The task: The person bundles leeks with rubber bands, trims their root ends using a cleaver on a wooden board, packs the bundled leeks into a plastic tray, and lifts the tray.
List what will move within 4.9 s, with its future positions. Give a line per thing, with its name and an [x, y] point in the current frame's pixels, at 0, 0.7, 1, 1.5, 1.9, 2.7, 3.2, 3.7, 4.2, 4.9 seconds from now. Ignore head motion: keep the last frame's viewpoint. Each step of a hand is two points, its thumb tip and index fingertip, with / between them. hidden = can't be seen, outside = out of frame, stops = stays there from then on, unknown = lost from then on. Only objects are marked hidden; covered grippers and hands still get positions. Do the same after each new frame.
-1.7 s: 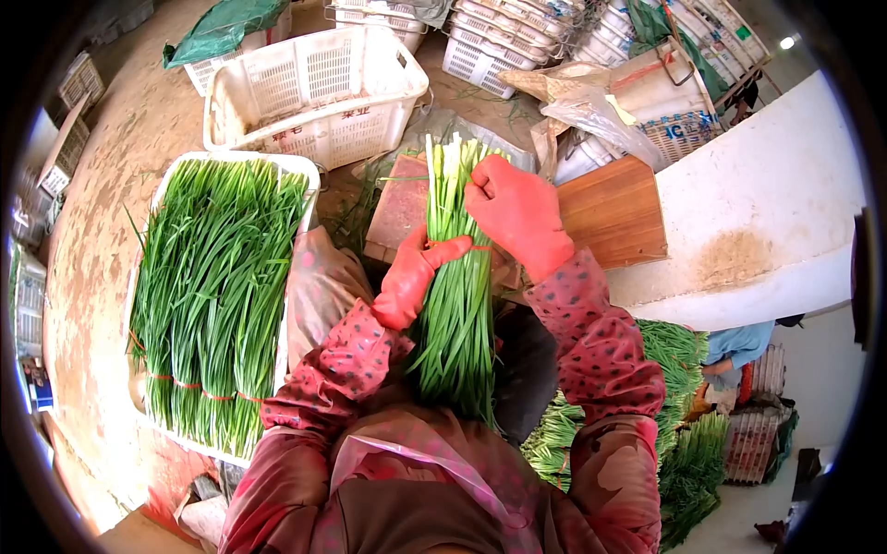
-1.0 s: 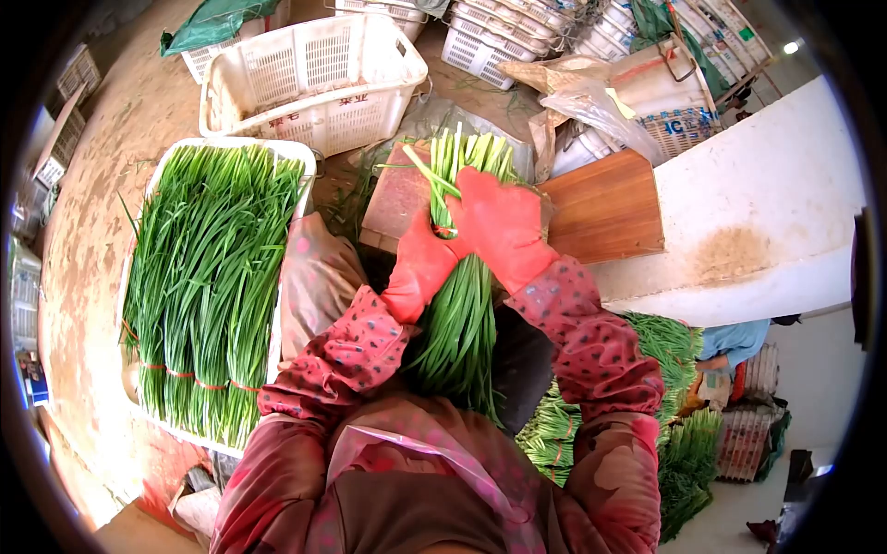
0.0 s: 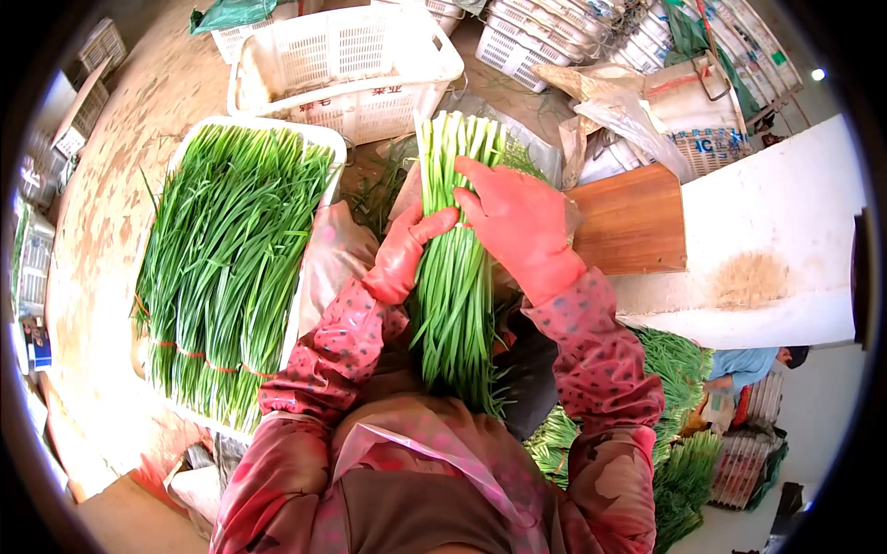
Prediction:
bundle of leeks tied with a red band: [455, 252] [461, 252] [453, 243] [447, 232] [446, 237] [464, 257] [466, 267] [465, 263] [476, 262] [450, 270]
left hand: [451, 210]/[459, 196] [447, 201]/[463, 197] [435, 190]/[451, 184] [424, 187]/[431, 179] [422, 188]/[424, 179] [435, 206]/[479, 206] [443, 217]/[483, 216] [440, 209]/[492, 225] [448, 216]/[496, 229] [454, 221]/[468, 199]
right hand: [465, 194]/[464, 168] [500, 194]/[500, 189] [457, 255]/[471, 250] [458, 247]/[472, 244] [463, 239]/[471, 242] [532, 113]/[540, 112] [494, 130]/[510, 152] [492, 143]/[508, 117] [503, 139]/[503, 150] [673, 98]/[652, 91]

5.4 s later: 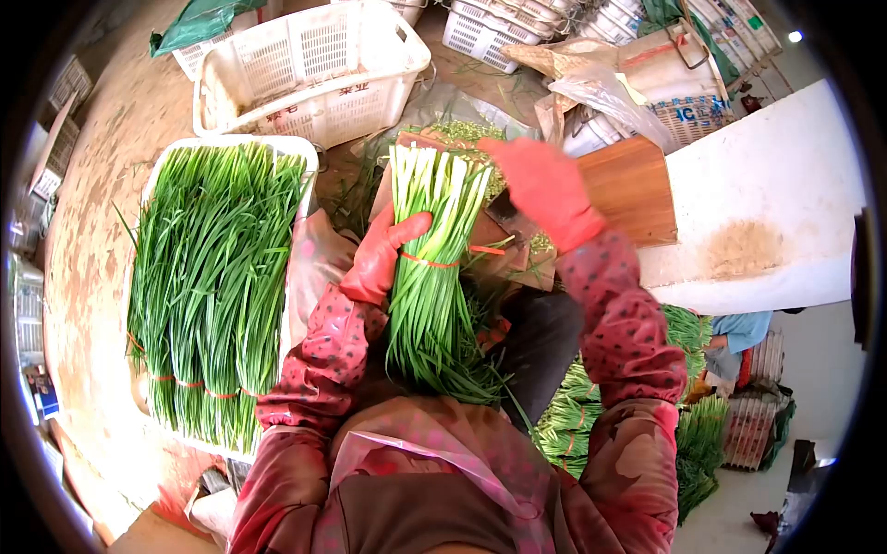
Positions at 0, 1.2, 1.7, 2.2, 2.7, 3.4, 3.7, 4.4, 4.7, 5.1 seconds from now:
bundle of leeks tied with a red band: [430, 273] [441, 268] [403, 253] [336, 289] [350, 289] [433, 317] [455, 309] [449, 214] [433, 173] [458, 62]
left hand: [425, 219]/[438, 198] [457, 221]/[428, 194] [369, 194]/[375, 172] [301, 258]/[302, 229] [299, 248]/[313, 213] [429, 279]/[410, 215] [434, 262]/[435, 195] [420, 175]/[442, 166] [404, 145]/[418, 146] [520, 90]/[435, 81]
right hand: [512, 162]/[484, 136] [437, 171]/[431, 156] [472, 230]/[493, 169] [353, 331]/[359, 254] [349, 126]/[389, 84] [553, 196]/[534, 199] [581, 301]/[603, 217] [496, 96]/[498, 95] [435, 198]/[443, 154] [489, 84]/[469, 68]

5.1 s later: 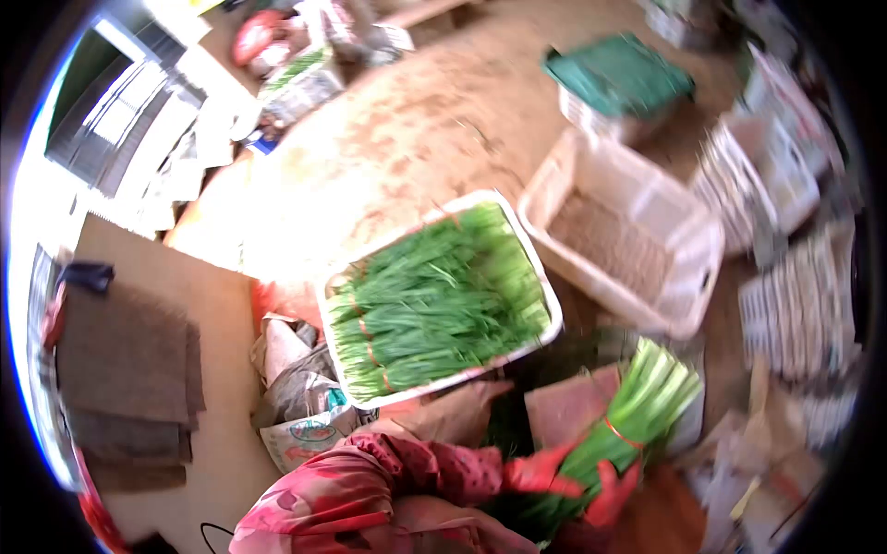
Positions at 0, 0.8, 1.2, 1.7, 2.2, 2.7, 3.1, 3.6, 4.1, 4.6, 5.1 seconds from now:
bundle of leeks tied with a red band: [614, 440] [231, 272] [305, 501] [575, 395] [563, 332] [507, 304] [401, 224] [371, 265] [365, 263] [365, 268] [376, 275]
left hand: [580, 496]/[597, 433] [190, 246]/[245, 169] outside/[256, 286] [506, 543]/[486, 388] [345, 412]/[340, 390] [367, 364]/[353, 342] [377, 312]/[361, 290] [389, 308]/[368, 287] [346, 270]/[335, 258] [333, 279]/[324, 276] [358, 253]/[351, 249]
right hand: [601, 468]/[624, 440] [467, 445]/[501, 372] [498, 547]/[584, 405] [517, 481]/[581, 377] [562, 384]/[589, 297] [520, 330]/[522, 276] [423, 232]/[397, 198] [378, 277]/[359, 253] [374, 273]/[361, 263] [374, 272]/[364, 264] [384, 280]/[375, 265]

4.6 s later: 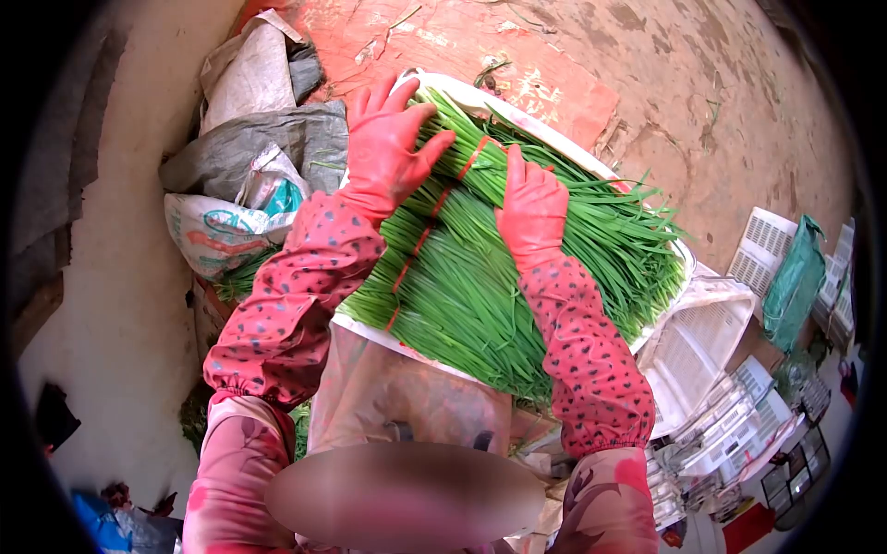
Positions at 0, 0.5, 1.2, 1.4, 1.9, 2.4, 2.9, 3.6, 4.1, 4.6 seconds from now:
bundle of leeks tied with a red band: [520, 180] [509, 171] [518, 181] [503, 174] [511, 178] [497, 169] [502, 167] [486, 165] stops
left hand: [446, 132]/[433, 107] [556, 186]/[559, 170] [467, 148]/[469, 133] [533, 235]/[532, 229] [456, 144]/[453, 101] [427, 152]/[438, 124] [418, 168]/[424, 131] [409, 135]/[413, 122] [415, 152]/[420, 129] [431, 170]/[420, 162]
right hand: [517, 180]/[516, 147] [511, 193]/[525, 159] [521, 176]/[519, 143] [511, 180]/[519, 144] [494, 197]/[516, 142] [481, 139]/[485, 127] [538, 86]/[544, 83] [474, 123]/[473, 116] [450, 123]/[455, 110] [452, 115]/[452, 103]

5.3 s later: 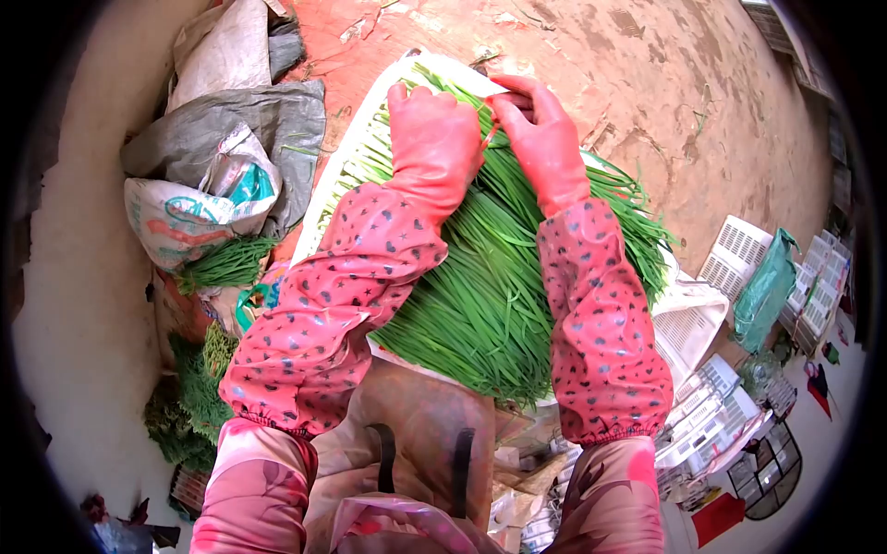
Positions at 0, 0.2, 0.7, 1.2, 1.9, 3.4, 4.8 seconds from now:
bundle of leeks tied with a red band: [513, 163] [517, 163] [514, 167] [519, 169] [527, 167] [532, 177] [560, 204]
white plastic tray packed with leeks: [482, 233] [482, 233] [482, 233] [482, 233] [482, 233] [482, 233] [523, 269]
left hand: [468, 127]/[455, 129] [447, 114]/[437, 120] [404, 156]/[404, 101] [446, 123]/[454, 101] [449, 113]/[448, 111] [451, 154]/[496, 87] [448, 167]/[479, 110]
right hand: [493, 102]/[493, 86] [549, 112]/[554, 91] [512, 152]/[507, 134] [483, 360]/[486, 356] [497, 466]/[498, 466] [507, 193]/[543, 130] [698, 291]/[699, 281]

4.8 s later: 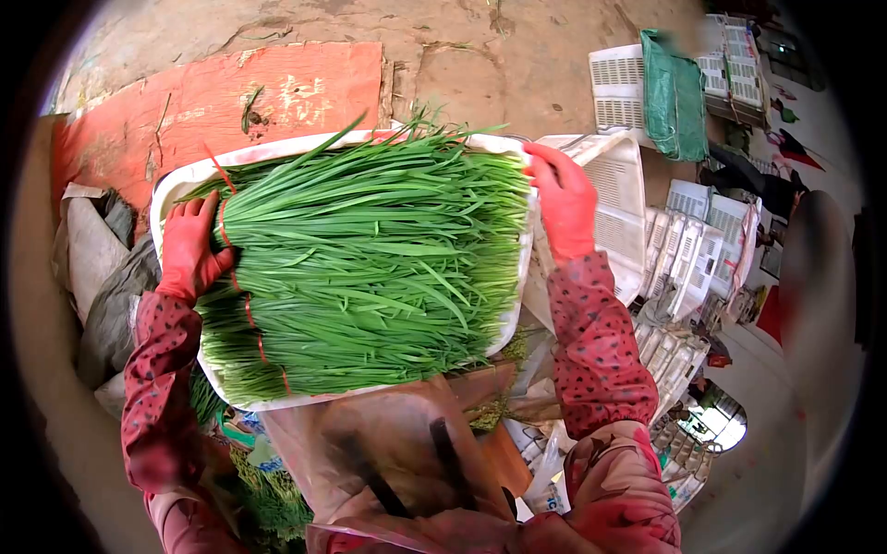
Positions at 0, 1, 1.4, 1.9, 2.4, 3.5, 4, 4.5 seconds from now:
bundle of leeks tied with a red band: [333, 194] [321, 184] [321, 184] [321, 184] [321, 184] [309, 174] [278, 174] [284, 165]
white plastic tray packed with leeks: [353, 266] [354, 266] [354, 266] [354, 266] [345, 260] [344, 245] [329, 243] [338, 231]
empty white plastic crate: [603, 222] [603, 222] [603, 254] [585, 236] [585, 236] [585, 236] [582, 234] [588, 240]
left hand: [225, 247]/[214, 188] [227, 330]/[198, 305] [213, 378]/[203, 369] [222, 345]/[237, 336] [184, 382]/[187, 380] [168, 317]/[185, 308] [154, 316]/[166, 305] [158, 302]/[172, 298]
right hand: [533, 160]/[529, 149] [517, 181]/[531, 157] [705, 201]/[689, 199] [580, 274]/[585, 269] [498, 299]/[497, 295] [513, 266]/[520, 264] [534, 262]/[547, 266] [384, 352]/[398, 332]

